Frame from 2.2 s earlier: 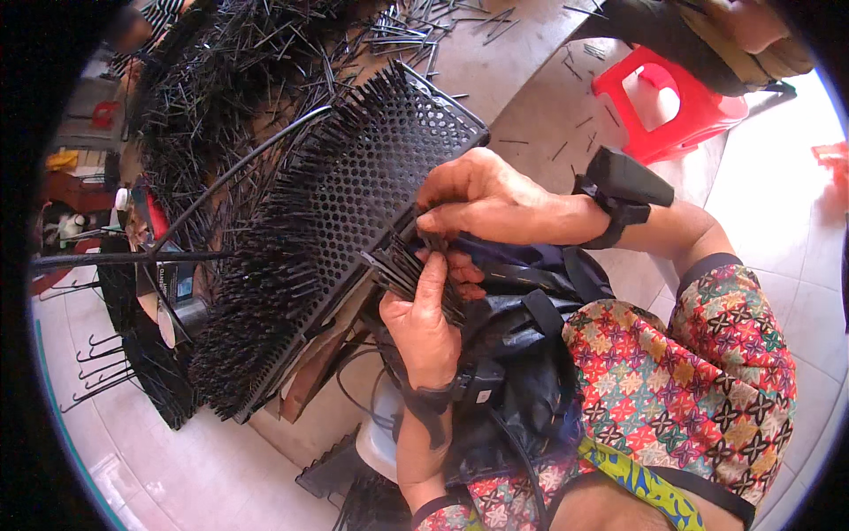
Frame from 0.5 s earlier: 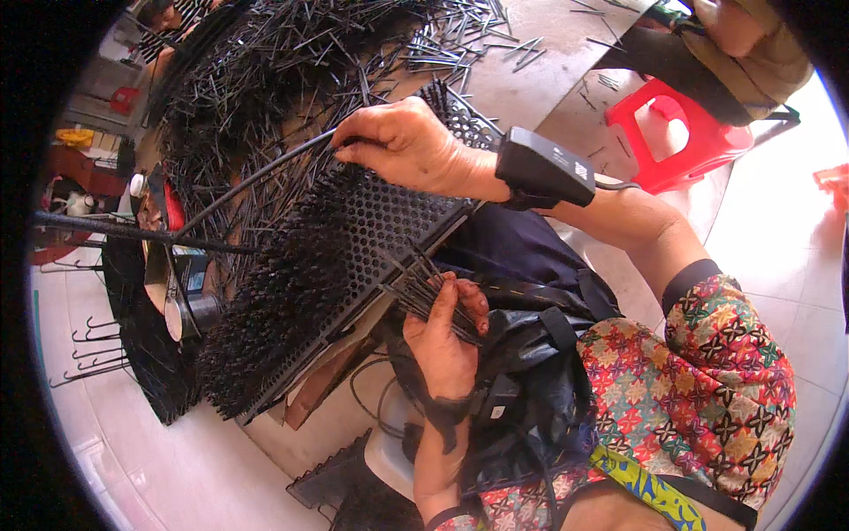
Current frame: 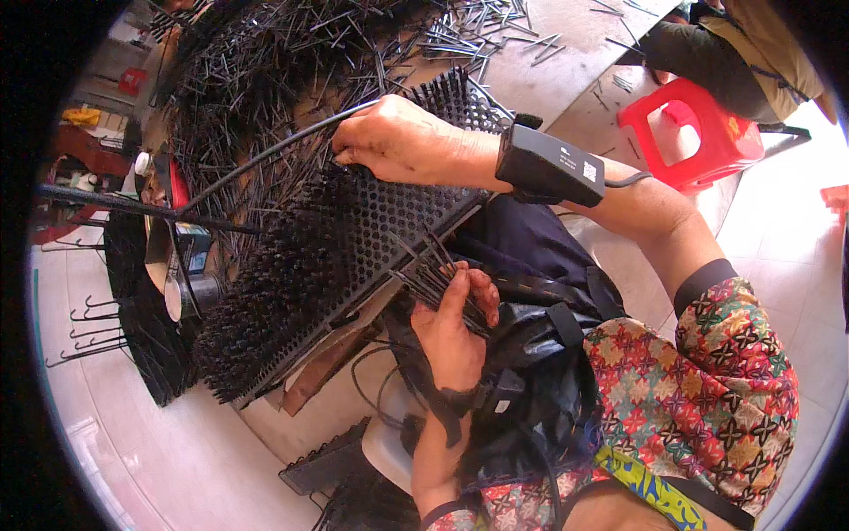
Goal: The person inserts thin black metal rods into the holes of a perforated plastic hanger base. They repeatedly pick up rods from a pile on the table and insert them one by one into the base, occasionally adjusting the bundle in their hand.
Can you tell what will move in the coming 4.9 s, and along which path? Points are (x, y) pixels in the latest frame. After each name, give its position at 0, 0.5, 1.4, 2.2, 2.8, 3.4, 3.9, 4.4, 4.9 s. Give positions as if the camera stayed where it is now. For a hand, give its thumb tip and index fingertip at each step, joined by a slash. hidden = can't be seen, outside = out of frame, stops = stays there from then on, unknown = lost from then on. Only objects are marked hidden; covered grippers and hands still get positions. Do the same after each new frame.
few thin black rods: hidden hidden (453, 247) (344, 142) (346, 144) (342, 146) hidden hidden hidden
left hand: (462, 274)/(464, 268) (463, 274)/(466, 268) (453, 270)/(460, 260) (457, 267)/(465, 261) (460, 268)/(468, 262) (461, 264)/(467, 260) (463, 270)/(470, 261) (440, 267)/(445, 254) (449, 270)/(456, 258)
right hand: (346, 159)/(347, 153) (352, 168)/(366, 156) (424, 217)/(431, 220) (346, 141)/(351, 127) (351, 150)/(354, 127) (358, 152)/(369, 128) (400, 218)/(400, 198) (373, 120)/(366, 100) (365, 182)/(360, 171)

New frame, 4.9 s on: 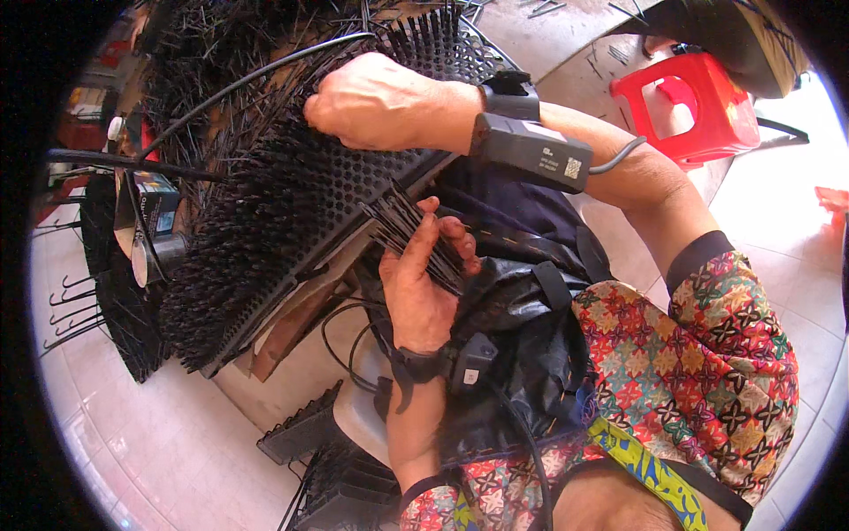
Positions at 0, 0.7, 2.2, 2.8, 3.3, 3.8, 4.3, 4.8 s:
bundle of thin black rods: (409, 232) (389, 240) (399, 235) (401, 237) (397, 233) (391, 232) (380, 240) (389, 234)
few thin black rods: hidden (408, 197) (362, 73) (307, 86) (323, 78) hidden hidden hidden
few thin black rods: hidden hidden hidden hidden hidden hidden (388, 125) (355, 65)
left hand: (425, 219)/(434, 206) (423, 216)/(425, 207) (416, 218)/(433, 215) (419, 221)/(436, 218) (416, 219)/(432, 210) (412, 213)/(432, 203) (395, 212)/(411, 198) (408, 212)/(420, 199)
right hand: (336, 123)/(332, 111) (389, 171)/(397, 171) (372, 65)/(358, 58) (325, 93)/(325, 78) (331, 84)/(329, 68) (381, 188)/(401, 170) (394, 71)/(390, 73) (361, 38)/(357, 28)

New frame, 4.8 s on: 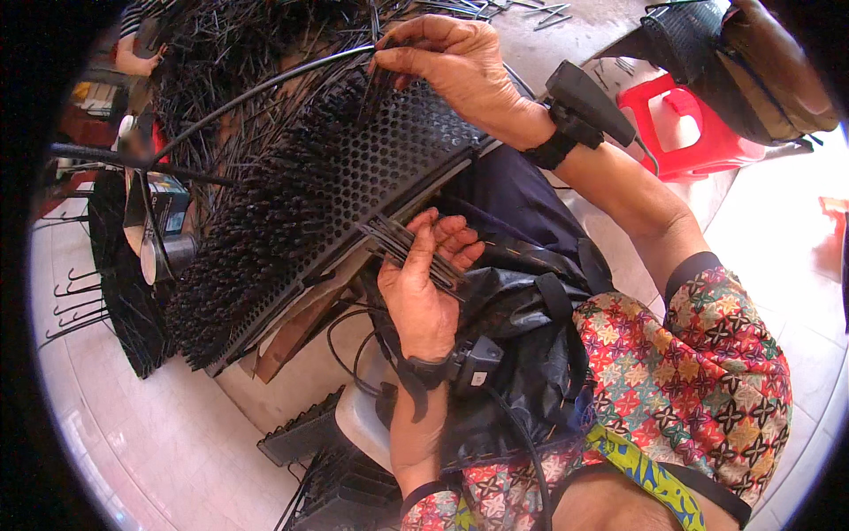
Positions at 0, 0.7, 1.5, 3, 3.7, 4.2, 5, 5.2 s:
bundle of thin black rods: (402, 247) (408, 245) (412, 245) (415, 238) (411, 242) (418, 241) (419, 247) (422, 238)
few thin black rods: (374, 85) (352, 111) hidden hidden hidden hidden hidden hidden
few thin black rods: hidden hidden hidden hidden (403, 186) (417, 188) (425, 191) (441, 195)
left hand: (421, 227)/(432, 214) (427, 229)/(438, 214) (430, 229)/(443, 214) (437, 210)/(457, 209) (430, 218)/(441, 214) (440, 220)/(453, 214) (445, 224)/(458, 215) (452, 225)/(466, 212)
right hand: (381, 59)/(377, 48) (361, 96)/(351, 88) (329, 126)/(330, 112) (434, 172)/(439, 158) (431, 52)/(425, 23) (384, 52)/(368, 32) (377, 140)/(395, 106) (411, 171)/(415, 163)

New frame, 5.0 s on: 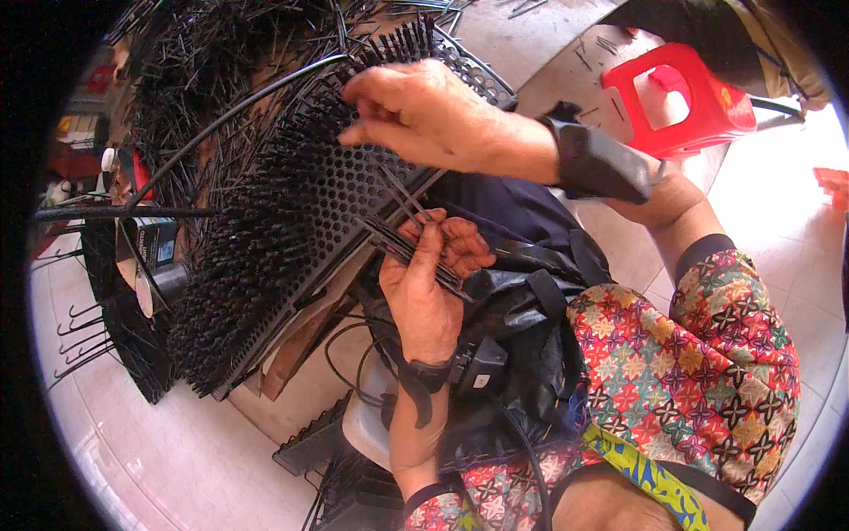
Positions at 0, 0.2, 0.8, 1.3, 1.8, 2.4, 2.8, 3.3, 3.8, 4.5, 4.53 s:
bundle of thin black rods: (405, 252) (405, 244) (403, 245) (406, 239) (416, 233) (417, 230) (428, 272) (445, 268) (447, 261) (452, 237) (448, 235)
few thin black rods: (405, 194) (421, 197) (351, 86) hidden hidden hidden hidden hidden hidden hidden hidden
few thin black rods: hidden hidden hidden hidden hidden (447, 176) (465, 28) (448, 31) (417, 34) hidden hidden
left hand: (428, 226)/(441, 214) (435, 227)/(449, 211) (419, 223)/(437, 213) (418, 219)/(439, 208) (430, 217)/(463, 206) (428, 205)/(459, 196) (419, 237)/(430, 232) (446, 245)/(455, 231) (449, 246)/(462, 232) (456, 208)/(480, 199) (456, 206)/(480, 199)
right hand: (348, 148)/(364, 111) (387, 176)/(391, 167) (333, 91)/(333, 74) (323, 136)/(336, 112) (412, 200)/(420, 195) (435, 135)/(440, 138) outside (438, 30)/(445, 24) (425, 50)/(440, 45) (444, 170)/(435, 159) (445, 168)/(434, 157)

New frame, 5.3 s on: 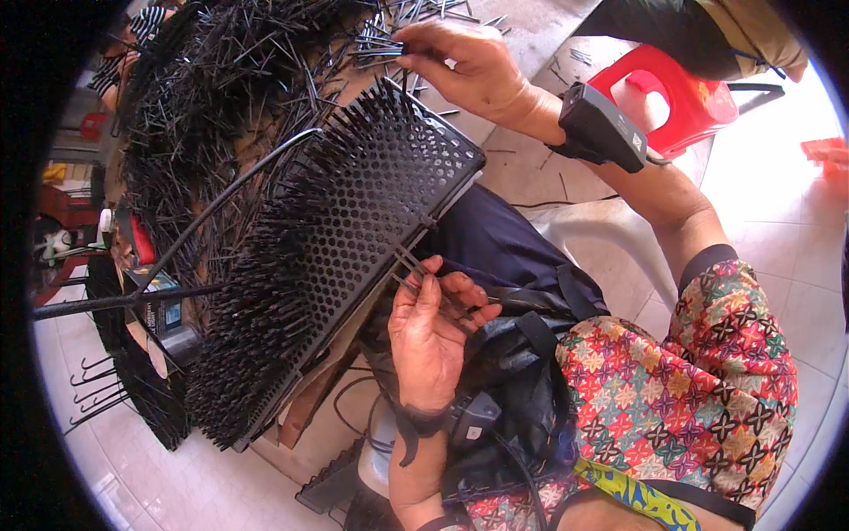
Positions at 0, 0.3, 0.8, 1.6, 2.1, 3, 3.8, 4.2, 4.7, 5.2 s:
bundle of thin black rods: (432, 287) (428, 285) (419, 303) (420, 297) (424, 295) (427, 292) (430, 296) (431, 298) (420, 277) hidden
thin black rod: (405, 80) (389, 87) hidden hidden hidden hidden hidden hidden hidden hidden
few thin black rods: hidden hidden (419, 265) (330, 126) (307, 146) hidden hidden hidden hidden hidden
left hand: (425, 281)/(439, 263) (417, 280)/(432, 259) (424, 277)/(446, 262) (411, 281)/(425, 251) (410, 277)/(430, 249) (418, 276)/(438, 250) unknown
right hand: (405, 64)/(395, 45) (401, 91)/(391, 81) (390, 247)/(396, 241) (326, 117)/(322, 103) (313, 143)/(307, 131) (334, 146)/(320, 140) (327, 152)/(319, 144) (297, 147)/(288, 133) (396, 230)/(395, 213) (372, 112)/(373, 95)

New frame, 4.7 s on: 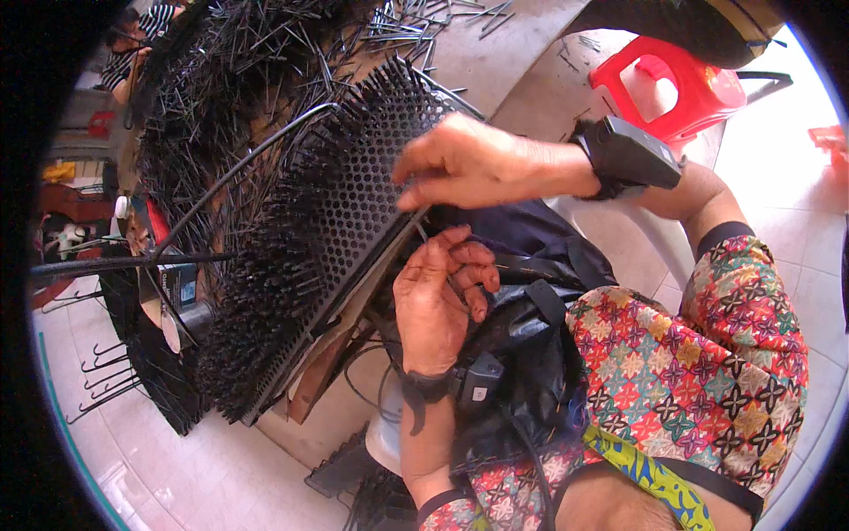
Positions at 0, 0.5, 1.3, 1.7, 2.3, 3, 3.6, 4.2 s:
left hand: (431, 244)/(464, 232) (384, 231)/(401, 207) (215, 206)/(233, 173) (176, 105)/(182, 97) (232, 52)/(227, 52) (215, 3)/outside unknown
right hand: (406, 199)/(406, 184) (382, 88)/(383, 73) (353, 140)/(344, 119) (453, 34)/(460, 34) (481, 46)/(488, 43) (490, 43)/(493, 38) (487, 28)/(491, 24) (493, 41)/(496, 29)

